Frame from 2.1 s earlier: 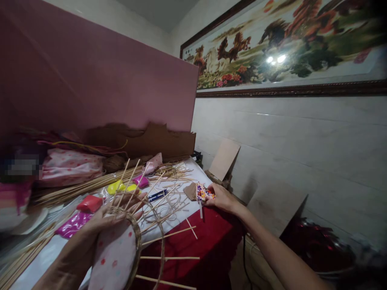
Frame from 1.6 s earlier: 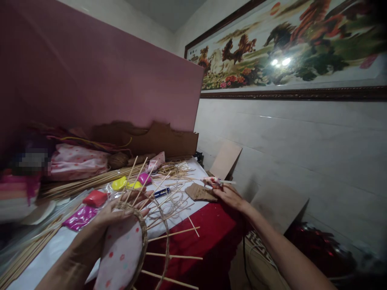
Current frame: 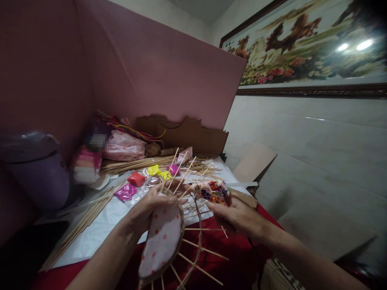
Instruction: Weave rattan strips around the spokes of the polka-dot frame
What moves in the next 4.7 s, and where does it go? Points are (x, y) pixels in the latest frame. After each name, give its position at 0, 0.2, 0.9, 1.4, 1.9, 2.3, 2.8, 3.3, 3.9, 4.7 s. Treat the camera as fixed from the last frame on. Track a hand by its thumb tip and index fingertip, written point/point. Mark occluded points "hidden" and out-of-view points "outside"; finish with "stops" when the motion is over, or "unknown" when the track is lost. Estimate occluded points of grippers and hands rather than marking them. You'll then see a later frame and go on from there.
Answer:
polka-dot frame with spokes and woven rim: (164, 237) (165, 237) (164, 237) (165, 237) (164, 237) (165, 238) (164, 238) (164, 238) (165, 238) (160, 227)
floral-patterned hot glue gun: (215, 193) (216, 194) (215, 194) (215, 193) (216, 193) (217, 194) (215, 195) (214, 195) (220, 191) (246, 199)
left hand: (181, 199)/(186, 183) (180, 199)/(184, 183) (180, 198)/(184, 182) (179, 199)/(184, 183) (179, 199)/(183, 183) (179, 199)/(183, 182) (180, 199)/(184, 183) (180, 200)/(184, 183) (179, 199)/(183, 183) (171, 190)/(173, 170)
right hand: (208, 202)/(222, 224) (209, 202)/(223, 224) (208, 202)/(219, 217) (209, 203)/(221, 221) (210, 201)/(222, 216) (211, 202)/(222, 214) (210, 208)/(216, 218) (209, 207)/(219, 217) (213, 206)/(230, 221) (250, 204)/(242, 196)

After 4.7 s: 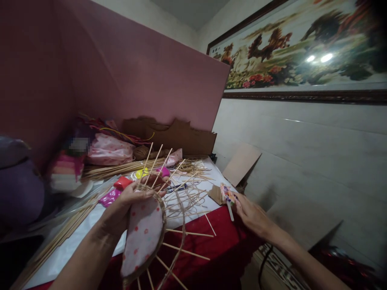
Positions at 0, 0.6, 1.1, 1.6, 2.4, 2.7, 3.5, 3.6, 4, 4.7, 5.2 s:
polka-dot frame with spokes and woven rim: (146, 232) (147, 233) (148, 238) (144, 242) (143, 249) (144, 250) (143, 251) (143, 252) (144, 251) (146, 251) (146, 253)
floral-patterned hot glue gun: (230, 197) (226, 186) (221, 195) stops
left hand: (157, 193)/(160, 173) (158, 194)/(162, 178) (158, 198)/(164, 182) (156, 204)/(165, 184) (156, 210)/(170, 188) (158, 210)/(170, 190) (160, 210)/(172, 193) (159, 210)/(171, 193) (160, 210)/(170, 191) (161, 214)/(173, 196) (162, 215)/(177, 193)
right hand: (235, 202)/(229, 194) (230, 192)/(224, 186) (211, 187)/(204, 179) (184, 198)/(169, 184) (186, 192)/(185, 194) (180, 190)/(186, 191) (175, 192)/(179, 194) (176, 192)/(180, 194) (175, 192)/(181, 196) (176, 185)/(177, 187) (176, 184)/(181, 186)

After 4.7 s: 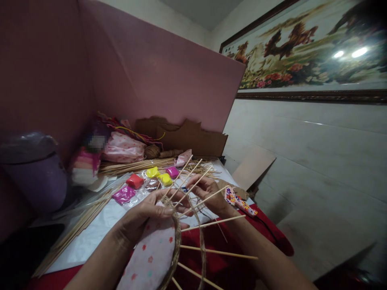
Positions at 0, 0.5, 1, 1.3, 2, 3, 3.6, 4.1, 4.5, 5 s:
left hand: (174, 215)/(186, 197) (175, 216)/(189, 194) (174, 219)/(188, 196) (175, 221)/(190, 199) (175, 224)/(191, 200) (183, 224)/(191, 204) (183, 223)/(191, 207) (182, 225)/(190, 209) (182, 224)/(193, 206) (181, 223)/(190, 201)
right hand: (188, 186)/(188, 188) (188, 184)/(193, 187) (200, 182)/(201, 180) (212, 167)/(211, 163) (189, 176)/(192, 175) (197, 182)/(193, 182) (184, 195)/(179, 195) (184, 196)/(178, 195) (186, 196)/(179, 194) (193, 198)/(186, 195)

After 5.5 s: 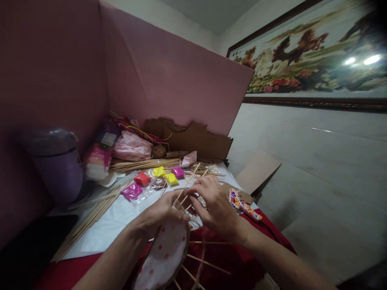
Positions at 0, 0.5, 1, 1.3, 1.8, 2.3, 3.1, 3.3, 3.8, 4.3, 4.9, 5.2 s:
polka-dot frame with spokes and woven rim: (168, 251) (169, 250) (170, 244) (173, 240) (174, 239) (176, 235) (177, 238) (177, 239) (175, 237) (174, 237) (175, 236) (177, 232)
left hand: (191, 220)/(202, 198) (191, 222)/(199, 204) (186, 208)/(191, 192) (185, 199)/(187, 186) (187, 200)/(189, 186) (173, 181)/(172, 179) (173, 181)/(170, 181) (172, 178)/(169, 180) (172, 181)/(169, 178) (170, 179)/(171, 185) (172, 179)/(174, 185) (175, 180)/(176, 185)
right hand: (193, 197)/(188, 196) (193, 196)/(187, 195) (205, 194)/(203, 197) (190, 225)/(189, 222) (182, 221)/(185, 210) (183, 220)/(188, 213) (183, 221)/(188, 214) (183, 222)/(188, 216) (181, 220)/(187, 213) (181, 220)/(185, 213) (181, 221)/(185, 215) (188, 198)/(188, 199)

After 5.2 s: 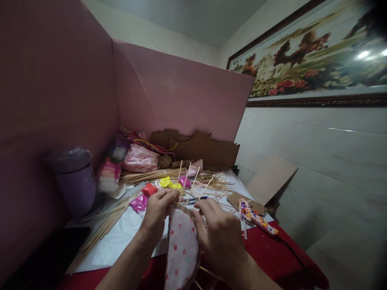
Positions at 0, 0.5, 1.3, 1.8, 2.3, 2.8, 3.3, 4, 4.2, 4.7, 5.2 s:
polka-dot frame with spokes and woven rim: (183, 246) (184, 248) (185, 248) (183, 246) (184, 247) (184, 252) stops
floral-patterned hot glue gun: (253, 215) (253, 215) (253, 215) (250, 211) (260, 204) (232, 198) (205, 196) stops
left hand: (180, 191)/(181, 196) (182, 193)/(182, 193) (183, 195)/(181, 192) (182, 195)/(178, 191) (183, 196)/(179, 192) (184, 201)/(183, 198) stops
right hand: (193, 210)/(194, 210) (184, 189)/(183, 190) (245, 175)/(243, 178) (254, 217)/(249, 210) (259, 207)/(256, 208) (229, 202)/(229, 215) (201, 200)/(206, 220) stops

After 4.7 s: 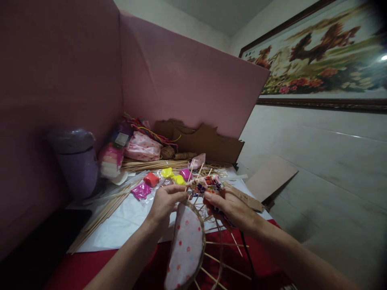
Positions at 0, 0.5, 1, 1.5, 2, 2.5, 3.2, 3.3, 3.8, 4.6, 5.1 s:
floral-patterned hot glue gun: (211, 189) (211, 189) (212, 189) (222, 188) (218, 191) (218, 190) (219, 190) (218, 190) (219, 190) (220, 188) (238, 179)
right hand: (204, 192)/(208, 210) (205, 193)/(209, 211) (206, 193)/(210, 210) (215, 191)/(219, 210) (211, 194)/(215, 213) (210, 195)/(217, 215) (211, 196)/(218, 215) (211, 196)/(218, 215) (212, 195)/(219, 215) (213, 192)/(218, 211) (232, 180)/(227, 192)

